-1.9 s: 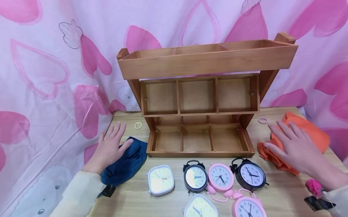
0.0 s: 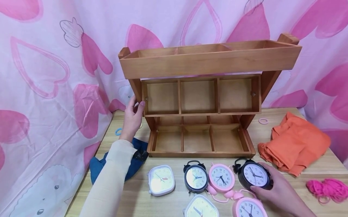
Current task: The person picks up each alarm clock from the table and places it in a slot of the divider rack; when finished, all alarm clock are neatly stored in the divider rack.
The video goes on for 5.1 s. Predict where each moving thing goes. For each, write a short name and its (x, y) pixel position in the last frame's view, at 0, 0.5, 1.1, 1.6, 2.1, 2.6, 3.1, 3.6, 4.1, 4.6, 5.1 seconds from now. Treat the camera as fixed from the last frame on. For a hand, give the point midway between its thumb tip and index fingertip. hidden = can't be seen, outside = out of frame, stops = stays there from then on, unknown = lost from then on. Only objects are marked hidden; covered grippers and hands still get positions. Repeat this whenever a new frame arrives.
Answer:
black twin-bell alarm clock: (254, 175) (244, 150) (230, 137) stops
pink twin-bell alarm clock: (250, 210) (250, 210) (250, 210) (250, 210) (250, 210) (250, 210) (250, 210) (241, 188) (231, 165) (198, 138) (195, 137)
right hand: (257, 177) (248, 150) (233, 138) (232, 140) (238, 142) (253, 186) (244, 212) unknown

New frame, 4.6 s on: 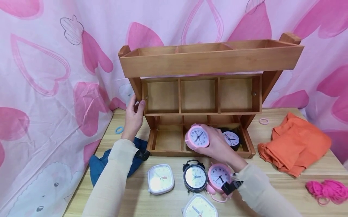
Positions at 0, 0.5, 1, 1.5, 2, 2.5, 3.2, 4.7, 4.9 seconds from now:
pink twin-bell alarm clock: (220, 177) (220, 177) (220, 177) (220, 177) (220, 177) (221, 178) (222, 177) (169, 128) (167, 130)
right hand: (196, 139) (193, 136) (193, 138) (197, 137) (211, 152) (218, 179) (222, 179) (168, 129) (166, 130)

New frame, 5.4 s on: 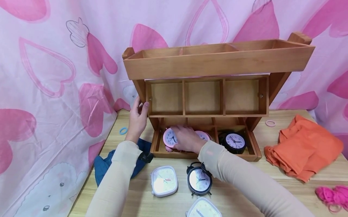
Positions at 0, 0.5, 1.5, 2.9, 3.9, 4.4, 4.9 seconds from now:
black twin-bell alarm clock: (200, 180) (200, 180) (200, 180) (204, 169) (246, 98) stops
right hand: (171, 137) (181, 138) (204, 178) (208, 169) (250, 102) (247, 105) (242, 122)

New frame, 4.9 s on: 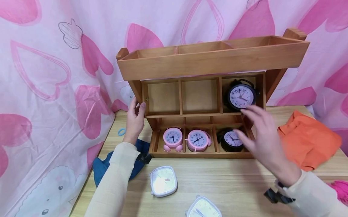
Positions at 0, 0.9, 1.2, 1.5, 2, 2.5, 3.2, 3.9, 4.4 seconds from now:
white square alarm clock: (204, 213) (204, 213) (202, 214) (202, 214) (201, 213) (201, 200) (204, 113) (199, 98) (197, 99)
right hand: (239, 121) (202, 214) (202, 216) (201, 216) outside (201, 206) (206, 118) (199, 101) (198, 103)

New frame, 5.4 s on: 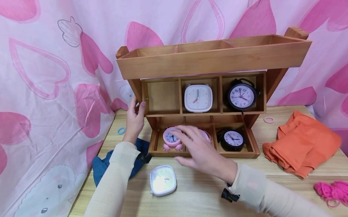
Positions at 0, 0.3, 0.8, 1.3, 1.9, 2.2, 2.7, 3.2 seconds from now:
white square alarm clock: (163, 180) (163, 180) (163, 180) (163, 180) (163, 182) (167, 177) (175, 140) (162, 104)
right hand: (172, 146) (164, 169) (162, 183) (162, 186) (163, 184) (168, 181) (175, 146) (164, 111)

